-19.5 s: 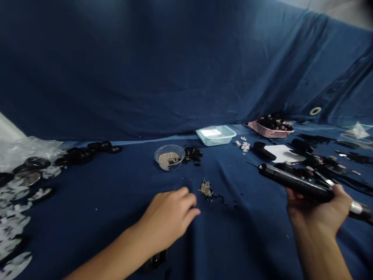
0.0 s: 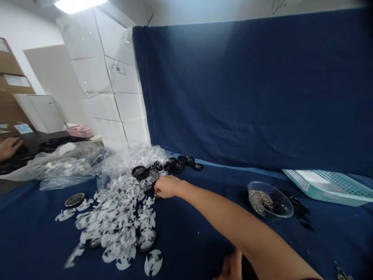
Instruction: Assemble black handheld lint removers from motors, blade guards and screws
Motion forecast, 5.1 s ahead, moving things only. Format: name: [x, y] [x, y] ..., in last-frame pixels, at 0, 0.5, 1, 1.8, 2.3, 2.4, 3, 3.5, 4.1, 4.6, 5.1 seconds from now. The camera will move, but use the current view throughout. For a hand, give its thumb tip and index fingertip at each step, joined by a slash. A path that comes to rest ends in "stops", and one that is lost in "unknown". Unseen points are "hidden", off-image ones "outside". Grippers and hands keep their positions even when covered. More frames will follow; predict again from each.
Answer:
white rotor blade: [157, 192] [214, 193] outside [266, 257] [267, 259] [267, 259] [261, 258] [257, 264] [318, 274] hidden hidden
black-rimmed metal mesh blade guard: [162, 190] [162, 190] [162, 190] [162, 190] [162, 190] [162, 190] [162, 190] [162, 190] [225, 202] outside outside
right hand: [153, 195]/[153, 190] [212, 192]/[207, 195] [308, 278]/[285, 273] outside/[254, 249] outside/[251, 251] outside/[252, 254] outside/[256, 239] outside/[259, 252] outside/[289, 263] outside unknown

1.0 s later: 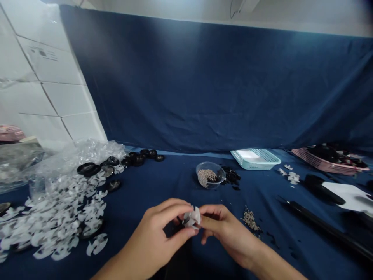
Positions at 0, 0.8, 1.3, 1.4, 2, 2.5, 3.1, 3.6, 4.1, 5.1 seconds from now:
black lint remover body: [180, 258] [180, 248] [176, 251] [175, 252] [178, 253] [182, 253] [209, 238] [253, 244] [273, 246] [266, 241]
white rotor blade: [192, 219] [185, 214] [186, 215] [186, 216] [185, 217] [185, 223] [209, 213] hidden hidden hidden
black-rimmed metal mesh blade guard: [114, 185] [114, 185] [114, 185] [114, 185] [114, 185] [114, 185] [161, 182] [236, 217] [240, 237] [239, 221]
left hand: [194, 225]/[197, 213] [183, 220]/[191, 215] [179, 220]/[187, 225] [180, 221]/[187, 225] [173, 210]/[182, 217] [118, 195]/[118, 192] [160, 186]/[158, 182] [243, 241]/[247, 195] [262, 245]/[252, 224] [252, 258]/[248, 191]
right hand: [195, 215]/[188, 219] [187, 236]/[184, 213] [185, 235]/[182, 215] [185, 235]/[183, 217] [188, 236]/[186, 206] [191, 239]/[190, 215] [218, 226]/[200, 214] [259, 226]/[240, 198] [254, 258]/[266, 245] [264, 232]/[247, 207]

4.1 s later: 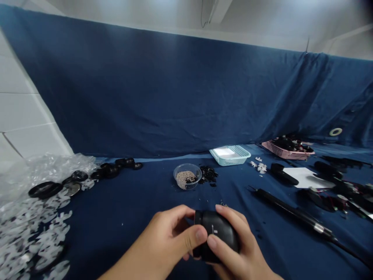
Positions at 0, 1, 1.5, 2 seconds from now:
black lint remover body: [219, 237] [220, 234] [217, 237] [216, 245]
black-rimmed metal mesh blade guard: [198, 235] [203, 219] [198, 222] [202, 223]
left hand: [208, 238]/[208, 221] [206, 253]/[206, 190] [210, 229]/[202, 196] [211, 224]/[208, 222]
right hand: [212, 251]/[211, 238] [218, 226]/[211, 205] [214, 232]/[211, 209] [215, 233]/[212, 213]

